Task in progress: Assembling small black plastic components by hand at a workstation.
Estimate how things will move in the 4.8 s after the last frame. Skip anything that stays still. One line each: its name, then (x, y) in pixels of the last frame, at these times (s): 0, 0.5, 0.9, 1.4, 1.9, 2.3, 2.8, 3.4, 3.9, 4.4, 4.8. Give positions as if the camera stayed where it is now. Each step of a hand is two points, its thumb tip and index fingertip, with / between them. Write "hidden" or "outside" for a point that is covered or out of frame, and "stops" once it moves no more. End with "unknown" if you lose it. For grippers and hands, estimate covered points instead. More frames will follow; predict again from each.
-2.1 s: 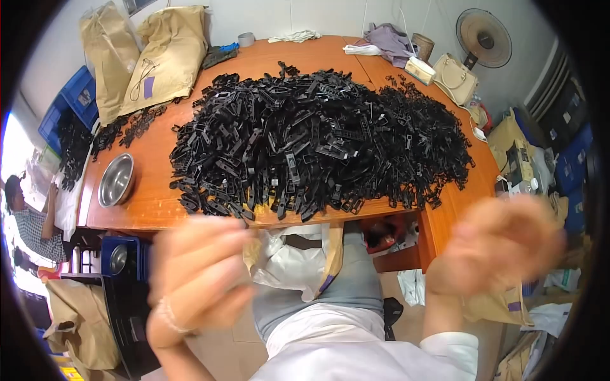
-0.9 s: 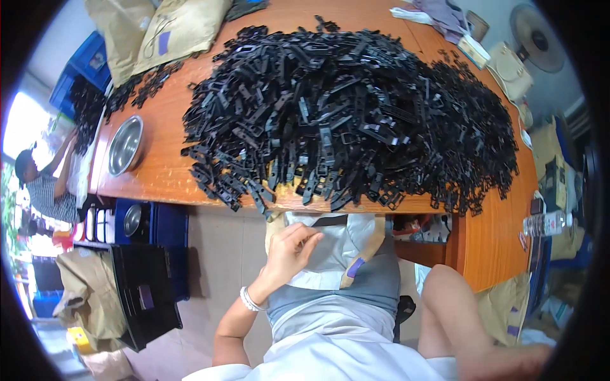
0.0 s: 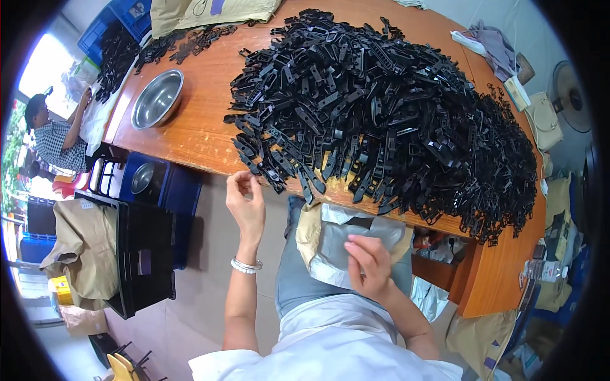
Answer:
black plastic buckle frame: hidden hidden hidden (378, 235) (383, 248) (406, 253) (390, 227) (388, 236) (388, 249) (379, 246) (394, 245)
small black plastic insert: hidden hidden hidden (424, 234) (389, 248) hidden hidden hidden hidden hidden hidden
black plastic lever plate: hidden hidden hidden hidden hidden hidden (389, 198) (379, 218) (378, 234) (374, 242) hidden
left hand: (253, 176)/(248, 172) (247, 120)/(248, 115) (244, 116)/(245, 110) (371, 239)/(381, 225) (380, 259)/(385, 238) (394, 245)/(399, 232) (388, 200)/(396, 193) (358, 210)/(360, 208) (365, 224)/(370, 234) (383, 249)/(385, 244) (396, 239)/(388, 230)
right hand: (356, 255)/(354, 247) (358, 266)/(357, 263) (411, 248)/(414, 242) (417, 230)/(430, 225) (397, 262)/(402, 252) (404, 263)/(407, 255) (395, 239)/(393, 232) (396, 243)/(395, 240) (395, 255)/(393, 254) (386, 258)/(391, 257) (398, 254)/(399, 242)

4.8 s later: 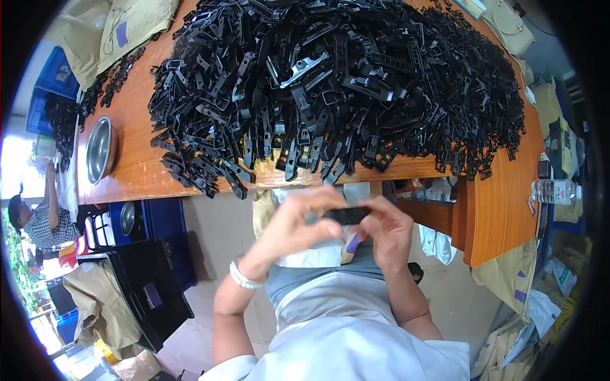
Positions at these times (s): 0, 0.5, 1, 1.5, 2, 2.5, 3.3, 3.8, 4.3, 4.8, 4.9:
black plastic buckle frame: (347, 215) (338, 208) (332, 227) (333, 239) (328, 239) (330, 234) hidden hidden hidden hidden hidden
long black plastic clip: hidden (285, 156) (324, 211) (327, 234) (323, 220) (325, 231) hidden hidden hidden hidden hidden
black plastic buckle frame: hidden hidden hidden hidden hidden hidden hidden (282, 174) (359, 213) (366, 214) (364, 217)
small black plastic insert: hidden hidden hidden hidden hidden hidden hidden hidden (420, 161) (371, 214) (370, 218)
left hand: (344, 210)/(334, 200) (284, 144)/(269, 141) (330, 240)/(323, 201) (328, 256)/(328, 221) (324, 249)/(324, 211) (328, 250)/(329, 216) (190, 124)/(186, 120) (277, 182)/(260, 164) (361, 227)/(355, 202) stops
right hand: (357, 223)/(355, 208) (351, 217)/(349, 204) (345, 234)/(346, 216) (340, 244)/(340, 219) (332, 246)/(343, 225) (337, 237)/(341, 216) (354, 232)/(350, 222) (418, 165)/(424, 157) (411, 168)/(421, 161) (377, 229)/(378, 215) (375, 232)/(375, 217)

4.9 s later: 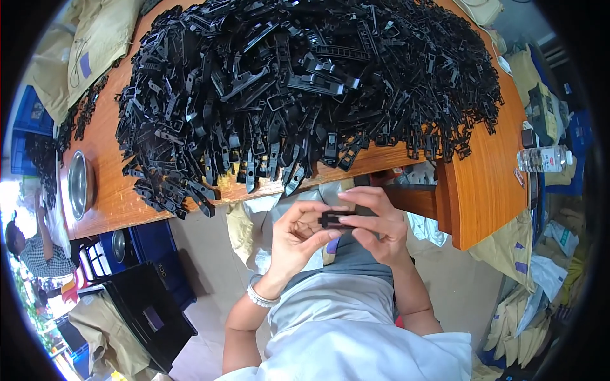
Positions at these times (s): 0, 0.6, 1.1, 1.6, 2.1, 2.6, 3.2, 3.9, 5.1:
black plastic buckle frame: (335, 219) (332, 193) (320, 207) (318, 215) (309, 227) (340, 196) (325, 188) (308, 241) hidden
black plastic lever plate: (295, 179) (293, 177) (285, 202) (301, 214) (300, 228) hidden hidden hidden hidden
long black plastic clip: hidden hidden hidden hidden hidden hidden (258, 238) (302, 226) hidden
left hand: (336, 233)/(326, 205) (282, 205)/(286, 185) (278, 215)/(271, 205) (282, 211)/(299, 213) (318, 230)/(318, 227) (316, 183)/(304, 169) (237, 219)/(232, 222) (311, 252)/(299, 223) (130, 134)/(131, 130)
right hand: (349, 233)/(344, 218) (342, 198)/(336, 195) (332, 209)/(327, 201) (331, 215)/(329, 215) (325, 234)/(327, 223) (353, 201)/(350, 190) (341, 195)/(340, 180) (323, 242)/(319, 227) (330, 235)/(324, 233)

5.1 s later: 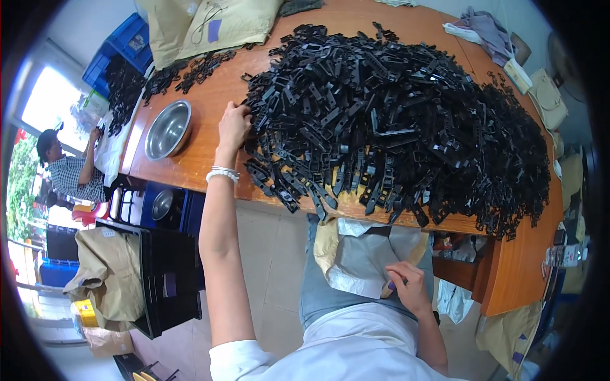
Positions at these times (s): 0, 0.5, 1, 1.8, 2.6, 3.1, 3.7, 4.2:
black plastic buckle frame: hidden (313, 200) (402, 270) (407, 252) (408, 271) (429, 253) (413, 235) (406, 237)
small black plastic insert: hidden hidden hidden (463, 213) (425, 265) hidden hidden hidden
black plastic lever plate: hidden (415, 212) (415, 212) (415, 212) (415, 212) (415, 212) (410, 218) (402, 229)
left hand: (246, 113)/(247, 110) (321, 173)/(325, 158) (409, 276)/(418, 261) (420, 261)/(422, 241) (420, 257)/(434, 247) (422, 248)/(421, 234) (403, 241)/(405, 233) (387, 237)/(385, 231)
right hand: (393, 272)/(389, 269) (449, 229)/(450, 223) (448, 214)/(451, 201) (458, 214)/(464, 212) (440, 262)/(437, 259) (438, 264)/(445, 255) (428, 241)/(426, 235) (420, 242)/(419, 237)

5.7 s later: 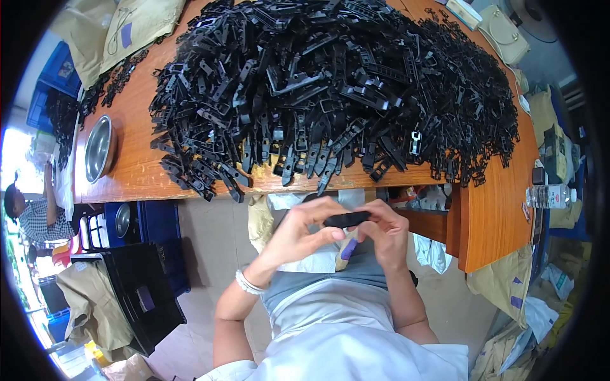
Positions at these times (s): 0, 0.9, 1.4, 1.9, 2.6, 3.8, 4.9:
black plastic buckle frame: (347, 219) (338, 222) (335, 230) (308, 217) hidden hidden hidden
long black plastic clip: hidden (333, 198) (325, 225) hidden hidden hidden hidden
black plastic buckle frame: hidden hidden hidden hidden (148, 117) (366, 238) (360, 233)
small black plastic insert: hidden hidden hidden hidden hidden (432, 143) (365, 231)
left hand: (345, 224)/(342, 212) (330, 205)/(329, 193) (333, 244)/(332, 212) (156, 136)/(158, 132) (150, 123)/(144, 122) (363, 253)/(364, 228) (352, 214)/(373, 215)
right hand: (358, 223)/(356, 213) (350, 227)/(352, 209) (342, 235)/(342, 214) (348, 225)/(340, 216) (366, 212)/(363, 209) (431, 145)/(436, 138) (380, 236)/(378, 230)

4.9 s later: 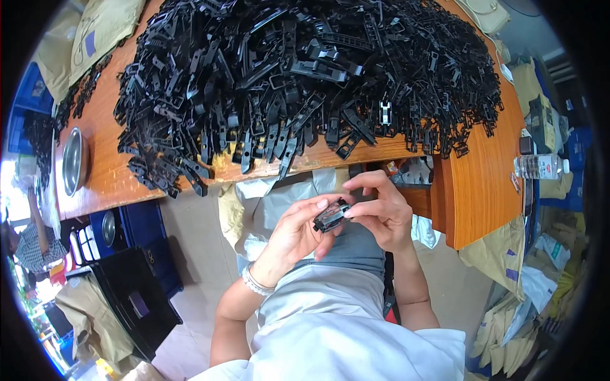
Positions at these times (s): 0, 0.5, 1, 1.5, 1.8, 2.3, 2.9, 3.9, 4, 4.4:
black plastic buckle frame: (331, 216) (358, 202) (369, 167) (348, 189) (343, 192) (338, 198) (336, 195) (323, 205) (326, 209) (321, 217)
black plastic lever plate: (347, 146) (347, 146) (348, 153) (325, 184) (335, 192) (330, 199) hidden hidden hidden hidden
long black plastic clip: hidden hidden hidden (318, 73) (318, 73) (318, 73) (324, 72) (321, 189) (322, 197) (318, 198)
left hand: (320, 197)/(345, 196) (321, 186)/(323, 176) (339, 167)/(334, 165) (316, 176)/(328, 195) (325, 183)/(333, 201) (345, 208)/(341, 197) (313, 75)/(319, 60) (319, 218)/(314, 178) (320, 222)/(320, 184) (316, 231)/(312, 193)
right hand: (352, 218)/(348, 212) (363, 217)/(361, 203) (380, 176)/(374, 171) (360, 191)/(359, 192) (353, 198)/(354, 197) (353, 199)/(350, 187) (353, 194)/(348, 187) (333, 208)/(338, 193) (330, 211)/(335, 196) (330, 220)/(337, 204)

